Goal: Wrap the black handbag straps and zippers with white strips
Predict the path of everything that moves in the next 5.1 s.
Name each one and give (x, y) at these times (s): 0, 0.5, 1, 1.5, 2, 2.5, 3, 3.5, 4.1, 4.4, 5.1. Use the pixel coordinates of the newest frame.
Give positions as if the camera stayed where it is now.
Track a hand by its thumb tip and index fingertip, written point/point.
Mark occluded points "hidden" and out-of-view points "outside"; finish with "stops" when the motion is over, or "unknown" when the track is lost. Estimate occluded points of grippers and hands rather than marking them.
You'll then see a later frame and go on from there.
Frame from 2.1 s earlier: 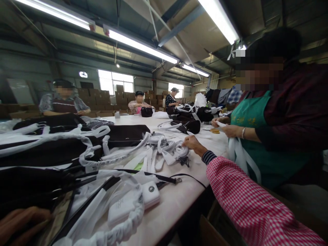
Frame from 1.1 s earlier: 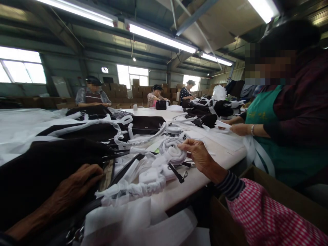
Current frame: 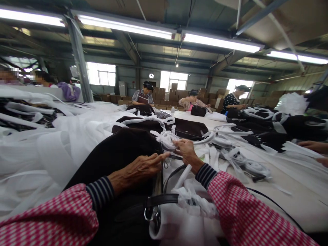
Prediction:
coiled white-wrapped strap: (168, 140) (171, 145) (171, 145) (171, 143) (170, 143) (170, 146) (171, 146) (173, 146) (172, 147) (172, 147) (178, 148)
left hand: (155, 167)/(159, 170) (157, 165)/(158, 170) (158, 165)/(161, 170) (158, 165)/(161, 171) (153, 164)/(155, 167) (151, 164)/(149, 169) (154, 164)/(148, 170) (152, 167)/(154, 168) (150, 169)/(152, 170) (155, 170)/(156, 168) (154, 168)/(153, 171)
right hand: (172, 140)/(177, 144) (177, 150)/(178, 152) (175, 160)/(176, 163) (168, 157)/(168, 159) (164, 158)/(160, 158) (168, 163)/(165, 166) (166, 164)/(164, 166) (165, 167)/(161, 167) (161, 167)/(157, 167) (167, 165)/(163, 167) (170, 168)/(166, 169)

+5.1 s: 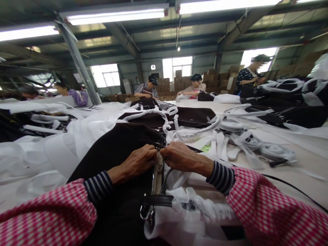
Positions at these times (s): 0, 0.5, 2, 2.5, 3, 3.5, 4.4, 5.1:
left hand: (155, 160)/(155, 163) (154, 159)/(155, 163) (155, 154)/(152, 158) (155, 154)/(152, 158) (156, 153)/(154, 156) (153, 159)/(153, 161) (151, 163)/(154, 159) (147, 162)/(154, 152)
right hand: (170, 159)/(166, 161) (168, 160)/(166, 161) (166, 161)/(166, 162) (164, 160)/(163, 160) (165, 160)/(163, 162) (162, 162)/(157, 161) (163, 164)/(160, 164) (159, 161)/(154, 161)

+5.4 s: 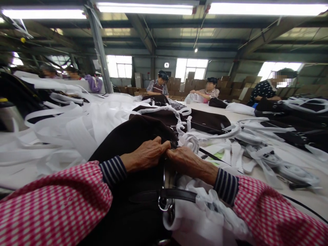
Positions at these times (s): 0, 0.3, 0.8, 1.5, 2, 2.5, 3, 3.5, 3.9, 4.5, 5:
left hand: (159, 153)/(167, 152) (166, 154)/(167, 156) (169, 156)/(168, 158) (168, 155)/(166, 157) (167, 154)/(165, 157) (161, 153)/(160, 155) (172, 143)/(167, 145) (172, 145)/(169, 144) (174, 149)/(171, 148) (175, 149)/(172, 152) (174, 150)/(171, 154)
right hand: (171, 158)/(168, 158) (174, 160)/(172, 160) (174, 161)/(171, 160) (174, 161)/(172, 158) (177, 164)/(172, 154) (177, 165)/(173, 163) (186, 158)/(185, 162) (181, 146)/(183, 150) (174, 145)/(173, 147) (172, 146)/(172, 150) (172, 147)/(173, 152)

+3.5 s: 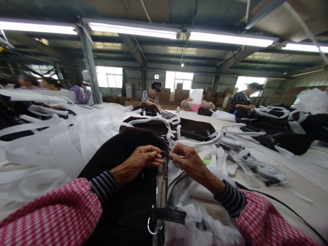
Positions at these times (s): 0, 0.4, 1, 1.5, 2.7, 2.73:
coiled white-wrapped strap: (179, 146) (179, 146) (177, 147) (177, 148) (184, 151) (184, 151)
left hand: (162, 155)/(160, 154) (164, 158)/(162, 158) (165, 159)/(162, 162) (165, 159)/(162, 163) (167, 167)/(161, 174) (167, 168)/(161, 174)
right hand: (170, 155)/(173, 158) (163, 154)/(163, 157) (162, 156)/(163, 160) (162, 157)/(164, 161) (165, 165)/(167, 168) (165, 165)/(167, 168)

